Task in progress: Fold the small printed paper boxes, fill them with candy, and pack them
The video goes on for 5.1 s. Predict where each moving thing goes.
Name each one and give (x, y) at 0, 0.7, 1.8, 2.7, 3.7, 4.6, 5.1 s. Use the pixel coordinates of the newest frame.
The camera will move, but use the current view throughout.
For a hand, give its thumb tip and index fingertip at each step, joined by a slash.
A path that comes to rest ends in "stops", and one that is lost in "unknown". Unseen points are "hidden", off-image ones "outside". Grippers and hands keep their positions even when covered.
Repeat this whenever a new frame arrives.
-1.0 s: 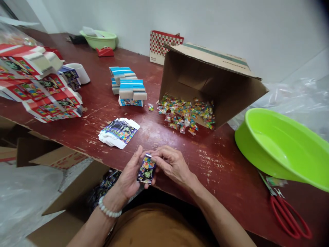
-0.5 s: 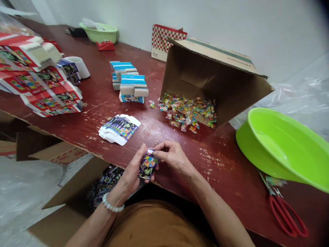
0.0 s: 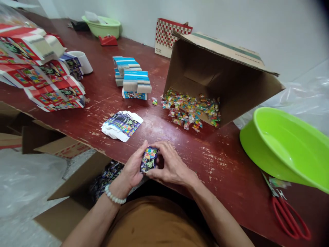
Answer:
small purple printed paper box: (149, 160) (97, 160) hidden hidden hidden hidden hidden
small purple printed paper box: (129, 126) (129, 126) (140, 162) (150, 159) (146, 161) (147, 151) (143, 148)
left hand: (148, 142)/(159, 149) (105, 158)/(97, 148) (149, 171)/(157, 164) (150, 154)/(145, 144) (142, 145)/(155, 160) (154, 147)/(149, 142) (142, 145)/(133, 142)
right hand: (147, 172)/(149, 147) (126, 150)/(134, 125) (147, 142)/(145, 142) (153, 145)/(153, 144) (151, 146)/(151, 147) (178, 127)/(181, 120) (175, 136)/(173, 133)

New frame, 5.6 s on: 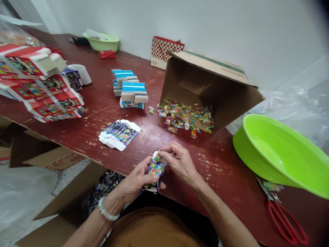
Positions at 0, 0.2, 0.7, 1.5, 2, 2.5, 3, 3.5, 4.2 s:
small purple printed paper box: (155, 174) (150, 174) (149, 171) (150, 175) (137, 175) hidden hidden hidden hidden
small purple printed paper box: (126, 135) (126, 135) (126, 135) (126, 135) (126, 135) (127, 135) (136, 134) (147, 175) (151, 161)
left hand: (161, 177)/(164, 161) (157, 163)/(161, 159) (152, 153)/(157, 159) (145, 151)/(161, 153) (140, 157)/(146, 152) (97, 156)/(97, 148) (111, 148)/(110, 137) (153, 176)/(163, 176) (157, 164)/(153, 155)
right hand: (160, 153)/(160, 154) (160, 155)/(156, 162) (157, 165)/(157, 172) (153, 160)/(154, 165) (142, 170)/(141, 165) (127, 137)/(137, 128) (149, 128)/(149, 128) (158, 152)/(158, 153) (158, 154)/(157, 158)

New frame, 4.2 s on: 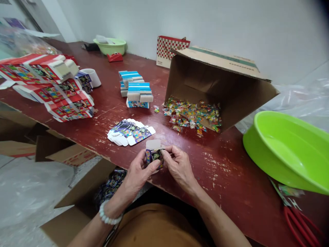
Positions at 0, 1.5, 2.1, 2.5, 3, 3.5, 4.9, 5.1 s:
small purple printed paper box: (154, 158) (150, 169) (145, 158) (139, 156) (155, 162) (156, 168) (153, 171) (153, 170)
small wrapped candy packet: hidden hidden (175, 126) (173, 139) (166, 149) (158, 155) hidden hidden
left hand: (160, 161)/(157, 152) (147, 151)/(163, 156) (141, 144)/(145, 142) (142, 149)/(140, 141) (154, 170)/(153, 154) (163, 170)/(164, 155) (153, 149)/(163, 156) (151, 148)/(164, 151)
right hand: (161, 151)/(160, 155) (154, 153)/(154, 155) (172, 131)/(172, 125) (172, 135)/(171, 133) (170, 144)/(172, 145) (164, 152)/(160, 155) (161, 159)/(157, 159) (159, 159)/(159, 161)

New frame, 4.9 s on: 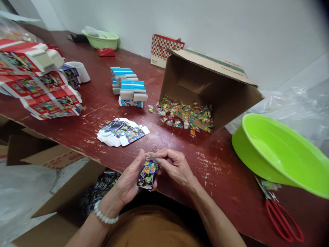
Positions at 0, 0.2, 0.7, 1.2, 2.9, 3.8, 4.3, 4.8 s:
small purple printed paper box: (148, 174) (147, 172) (143, 170) (144, 173) (74, 165) hidden hidden hidden
small purple printed paper box: (134, 134) (134, 134) (134, 134) (134, 134) (138, 141) (142, 166) (151, 168) (150, 173)
left hand: (147, 150)/(158, 157) (145, 150)/(159, 151) (145, 151)/(151, 156) (145, 152)/(155, 154) (83, 161)/(78, 154) (155, 166)/(153, 165) (149, 161)/(145, 154) (151, 158)/(151, 155)
right hand: (156, 160)/(152, 161) (153, 160)/(154, 162) (148, 163)/(145, 157) (148, 158)/(146, 159) (151, 135)/(150, 135) (152, 156)/(151, 161) (155, 155)/(154, 154) (156, 155)/(158, 155)

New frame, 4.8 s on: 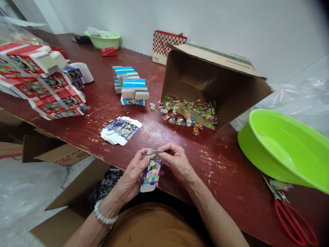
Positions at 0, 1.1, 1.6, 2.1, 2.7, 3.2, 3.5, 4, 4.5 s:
small purple printed paper box: (152, 171) (151, 171) (147, 156) (152, 159) (155, 169) (156, 170) (154, 173) (149, 175) (138, 175)
small wrapped candy packet: hidden hidden (200, 128) (169, 152) (159, 157) hidden hidden hidden hidden
left hand: (152, 156)/(152, 152) (152, 153)/(159, 149) (153, 152)/(145, 145) (149, 164)/(143, 163) (154, 153)/(161, 160) (152, 154)/(165, 162) (158, 158)/(164, 164) (148, 149)/(161, 152) (146, 157)/(153, 149)
right hand: (157, 153)/(159, 153) (158, 158)/(155, 161) (195, 128)/(196, 128) (177, 148)/(174, 147) (170, 148)/(171, 143) (158, 161)/(160, 155) (162, 159)/(159, 156) (155, 163)/(153, 165) (145, 169)/(144, 166)

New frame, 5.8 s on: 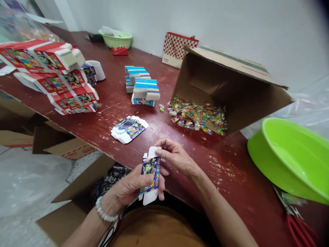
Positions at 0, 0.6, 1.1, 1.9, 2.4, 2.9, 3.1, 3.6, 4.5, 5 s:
small purple printed paper box: (150, 175) (158, 161) (157, 170) (146, 163) (146, 165) (145, 156) (143, 166) (155, 166) (157, 173) (154, 172)
small wrapped candy packet: hidden hidden hidden hidden hidden (189, 125) (184, 128) (174, 147) hidden hidden
left hand: (158, 178)/(167, 174) (165, 164)/(158, 155) (160, 160)/(159, 155) (147, 144)/(157, 143) (150, 147)/(156, 143) (153, 154)/(146, 145) (147, 165)/(146, 153) (161, 171)/(160, 157) (165, 159)/(164, 155) (151, 147)/(168, 151)
right hand: (156, 151)/(155, 148) (164, 154)/(163, 156) (163, 152)/(164, 155) (153, 149)/(153, 148) (155, 156)/(151, 156) (188, 124)/(187, 119) (183, 128)/(183, 126) (180, 145)/(178, 150) (163, 161)/(163, 155) (160, 161)/(163, 163)

